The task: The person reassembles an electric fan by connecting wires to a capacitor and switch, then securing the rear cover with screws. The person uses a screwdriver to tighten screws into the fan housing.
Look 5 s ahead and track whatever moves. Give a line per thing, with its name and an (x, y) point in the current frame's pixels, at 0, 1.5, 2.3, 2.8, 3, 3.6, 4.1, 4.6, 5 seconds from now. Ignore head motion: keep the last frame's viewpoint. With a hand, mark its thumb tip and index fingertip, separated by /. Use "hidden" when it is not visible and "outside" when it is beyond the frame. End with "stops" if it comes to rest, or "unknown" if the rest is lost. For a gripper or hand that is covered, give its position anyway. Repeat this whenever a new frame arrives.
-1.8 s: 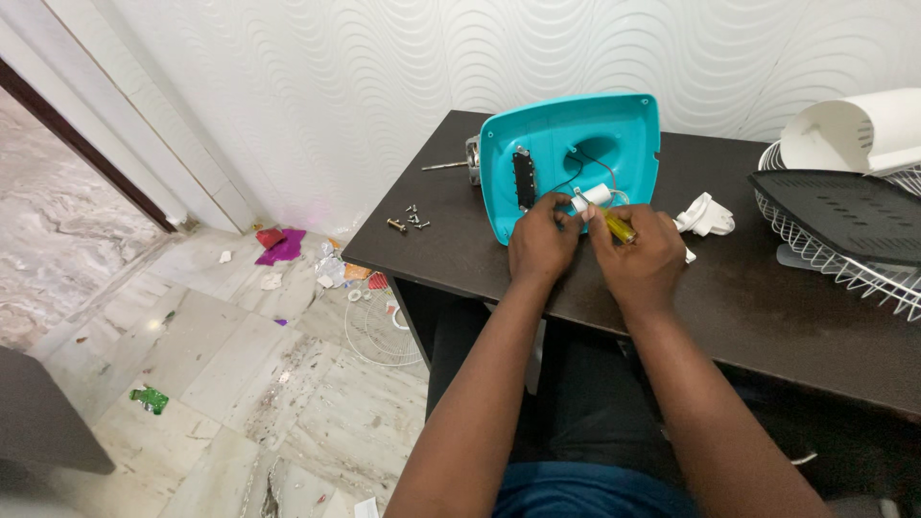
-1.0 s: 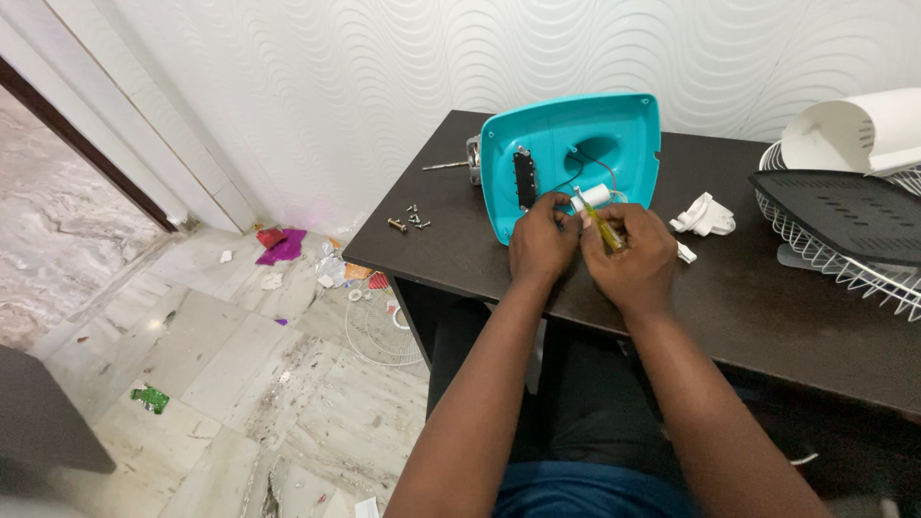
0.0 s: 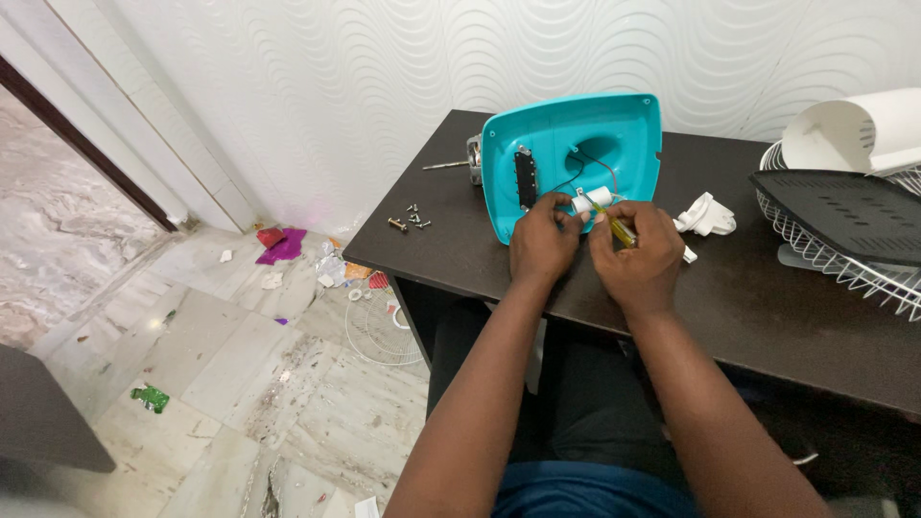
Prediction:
right hand: (600, 217)/(615, 215) (602, 218)/(615, 214) (589, 213)/(611, 209) (598, 208)/(624, 219) (594, 209)/(615, 195) (602, 206)/(625, 204) (593, 218)/(623, 235) (593, 215)/(611, 213) (589, 214)/(612, 208)

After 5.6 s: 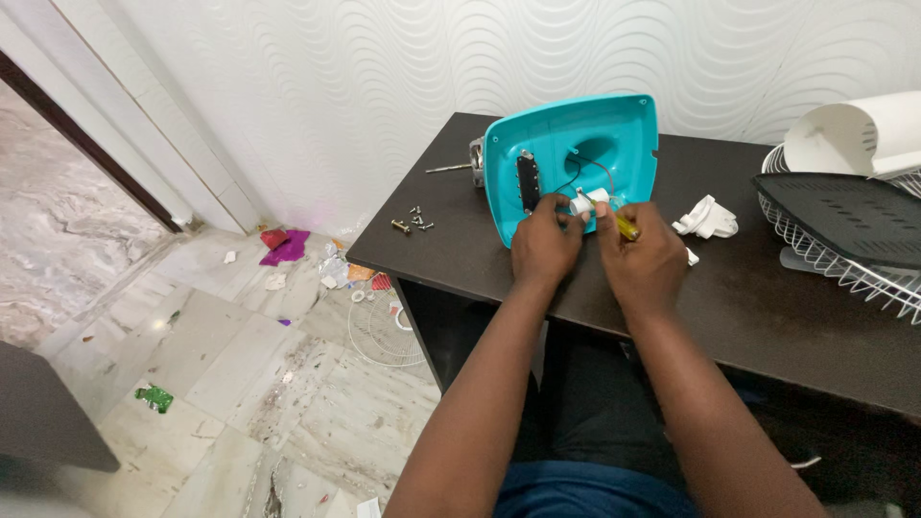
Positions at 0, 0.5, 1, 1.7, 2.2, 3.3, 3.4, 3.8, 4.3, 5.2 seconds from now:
white cylindrical capacitor: (590, 201) (599, 186) (593, 170) (588, 168) (588, 167) (588, 168) (587, 168) (597, 175) stops
left hand: (586, 217)/(566, 204) (588, 219)/(578, 199) (596, 231)/(584, 192) (600, 232)/(584, 192) (600, 233)/(582, 190) (597, 231)/(581, 188) (596, 236)/(581, 188) (585, 216)/(582, 210) (555, 203)/(518, 173) (546, 206)/(522, 177)
right hand: (597, 210)/(622, 225) (590, 217)/(613, 215) (588, 217)/(617, 204) (596, 209)/(624, 221) (601, 211)/(620, 205) (596, 210)/(624, 236) (600, 207)/(626, 239) (612, 203)/(633, 232) (620, 204)/(638, 218) (609, 212)/(616, 218)

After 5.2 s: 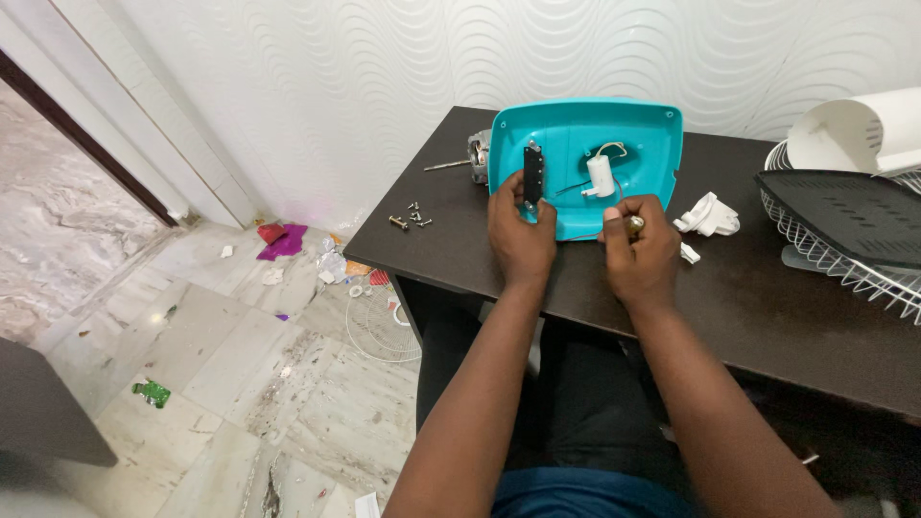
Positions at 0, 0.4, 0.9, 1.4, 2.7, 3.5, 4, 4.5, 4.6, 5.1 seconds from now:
teal plastic fan base: (584, 170) (583, 169) (583, 169) (591, 171) (622, 177) (626, 177) stops
yellow-handled screwdriver: (633, 224) (612, 233) (596, 245) (583, 253) (602, 228) (599, 225) stops
left hand: (546, 203)/(522, 174) (545, 203)/(521, 176) (544, 203)/(521, 175) (549, 202)/(529, 173) (562, 203)/(552, 181) (565, 201)/(554, 180) stops
right hand: (609, 209)/(616, 215) (590, 224)/(597, 222) (583, 236)/(579, 229) (575, 257)/(570, 233) (589, 211)/(597, 204) (592, 210)/(597, 204) stops

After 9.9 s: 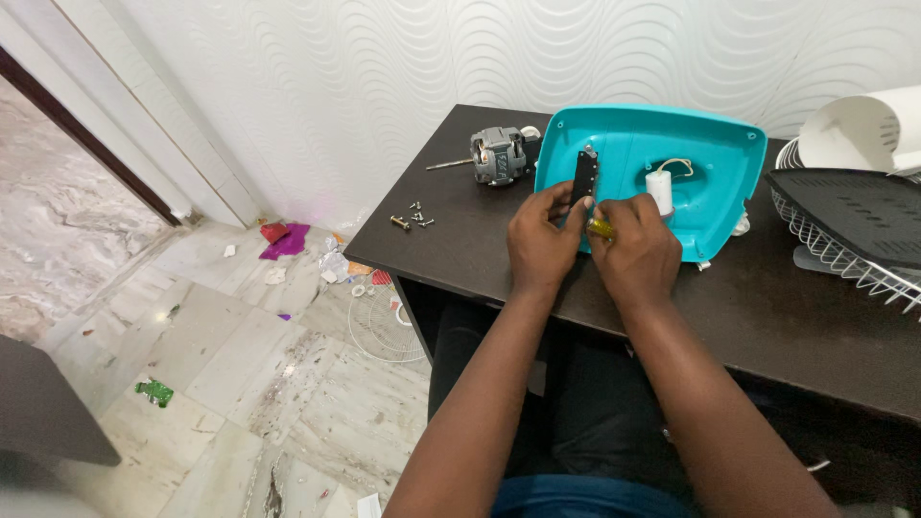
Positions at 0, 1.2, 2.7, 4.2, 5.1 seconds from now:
right hand: (592, 223)/(601, 210) (595, 216)/(604, 212) (598, 208)/(608, 202) stops

